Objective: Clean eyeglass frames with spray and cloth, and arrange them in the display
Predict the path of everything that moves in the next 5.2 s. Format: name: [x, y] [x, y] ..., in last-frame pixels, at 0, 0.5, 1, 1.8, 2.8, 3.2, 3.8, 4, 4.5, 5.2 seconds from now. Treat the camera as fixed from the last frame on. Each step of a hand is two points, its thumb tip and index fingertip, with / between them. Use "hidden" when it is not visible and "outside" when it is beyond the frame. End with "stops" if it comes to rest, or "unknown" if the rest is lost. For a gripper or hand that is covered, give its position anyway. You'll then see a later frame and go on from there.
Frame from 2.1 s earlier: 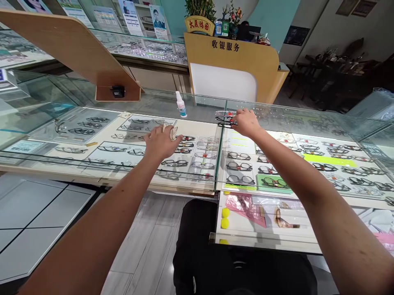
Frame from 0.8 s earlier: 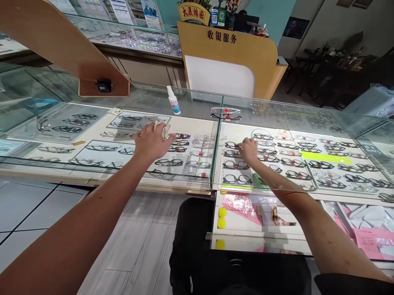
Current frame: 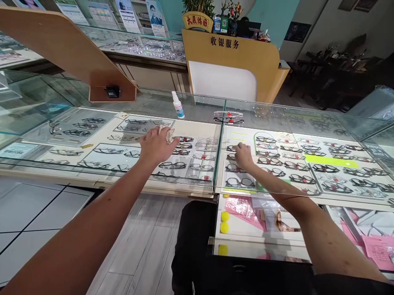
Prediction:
black eyeglass frames with red tag: [228, 120] [228, 120] [228, 120] [221, 121] [236, 143] stops
right hand: [237, 154]/[232, 149] [234, 233]/[217, 237] [241, 147]/[230, 146] [226, 131]/[222, 127] [234, 152]/[239, 145] [233, 146]/[237, 144] [227, 180]/[220, 182] [237, 199]/[228, 204] [237, 187]/[232, 194] [236, 120]/[229, 119]

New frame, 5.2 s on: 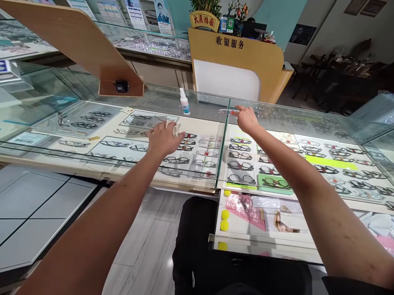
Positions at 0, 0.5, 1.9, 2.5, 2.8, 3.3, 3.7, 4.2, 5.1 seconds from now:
clear eyeglass frames with red tag: [230, 111] [226, 112] [241, 135] [239, 134] [242, 135] stops
drawer with pink and white papers: [380, 229] [380, 229] [380, 229] [380, 229] [380, 229] [380, 229] [380, 229] outside [374, 215]
right hand: [240, 119]/[233, 117] [237, 118]/[229, 118] [238, 141]/[241, 136] [236, 136]/[238, 137] [232, 146]/[233, 144] [244, 222]/[246, 217] outside outside outside/[391, 199]

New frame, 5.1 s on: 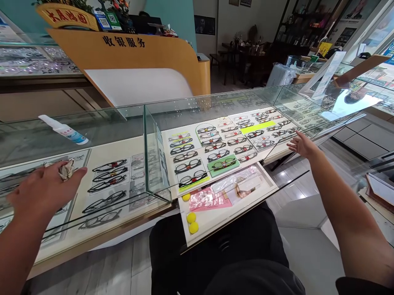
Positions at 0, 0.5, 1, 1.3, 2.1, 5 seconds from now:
beige cleaning cloth: [66, 170] [66, 169] [65, 169] [66, 170] [65, 171] [25, 196]
drawer with yellow cases and pink packet: [226, 199] [226, 199] [221, 196] [216, 190] [223, 189] [223, 189]
drawer with pink and white papers: [281, 152] [292, 151] [292, 151] [292, 151] hidden hidden
wide glass display door: [277, 182] [278, 180] [261, 165] [253, 157] [249, 160] [223, 178]
left hand: [84, 171]/[68, 163] [82, 171]/[68, 163] [84, 167]/[65, 163] [87, 165]/[67, 162] [87, 163]/[66, 164] [21, 203]/[36, 186]
right hand: [295, 132]/[290, 136] [302, 171]/[306, 160] [257, 171]/[259, 155] [247, 158]/[248, 141] [237, 163]/[234, 141] unknown

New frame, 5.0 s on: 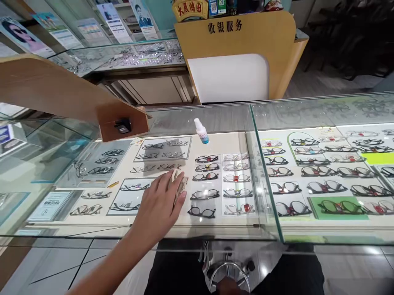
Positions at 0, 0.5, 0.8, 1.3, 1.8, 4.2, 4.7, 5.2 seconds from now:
beige cleaning cloth: [179, 180] [132, 192] [127, 199] [124, 202] stops
white drawer with small red tags: hidden [192, 251] [192, 251] [192, 251] [187, 244] [194, 255] stops
glass display door: [179, 234] [179, 234] [179, 234] [179, 234] [183, 237] outside stops
left hand: [182, 191]/[184, 173] [135, 204]/[133, 181] [127, 211]/[119, 185] outside [168, 247]/[171, 243] outside outside [240, 208]/[239, 204]

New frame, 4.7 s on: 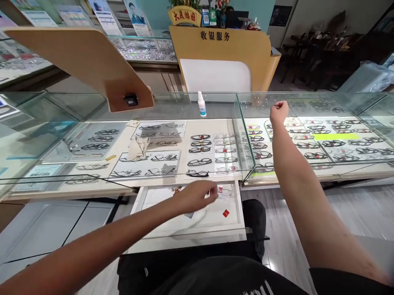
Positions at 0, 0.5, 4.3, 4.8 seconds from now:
transparent eyeglass frames, red-tagged bunch: [227, 165] [228, 165] [201, 152] [201, 152]
left hand: [219, 197]/[215, 198] [227, 170]/[226, 168] unknown

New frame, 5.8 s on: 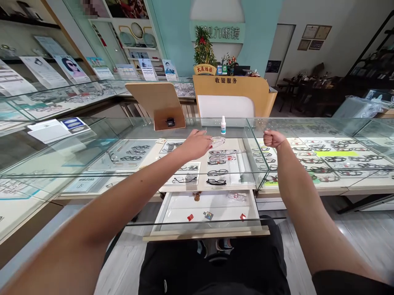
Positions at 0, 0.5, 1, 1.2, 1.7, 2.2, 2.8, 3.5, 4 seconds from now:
transparent eyeglass frames: [215, 142] [224, 146] stops
left hand: [210, 145]/[211, 150] [224, 145]/[222, 148] [225, 145]/[221, 146] [231, 145]/[228, 148] [248, 177]/[241, 186] [248, 158]/[245, 154] [245, 179]/[243, 173] [227, 139]/[224, 139] [230, 138]/[225, 140]
right hand: [257, 131]/[270, 134] [267, 125]/[272, 132] [261, 125]/[269, 133] [261, 124]/[268, 133] [262, 121]/[267, 131] [256, 132]/[260, 127] [257, 134]/[259, 128] stops

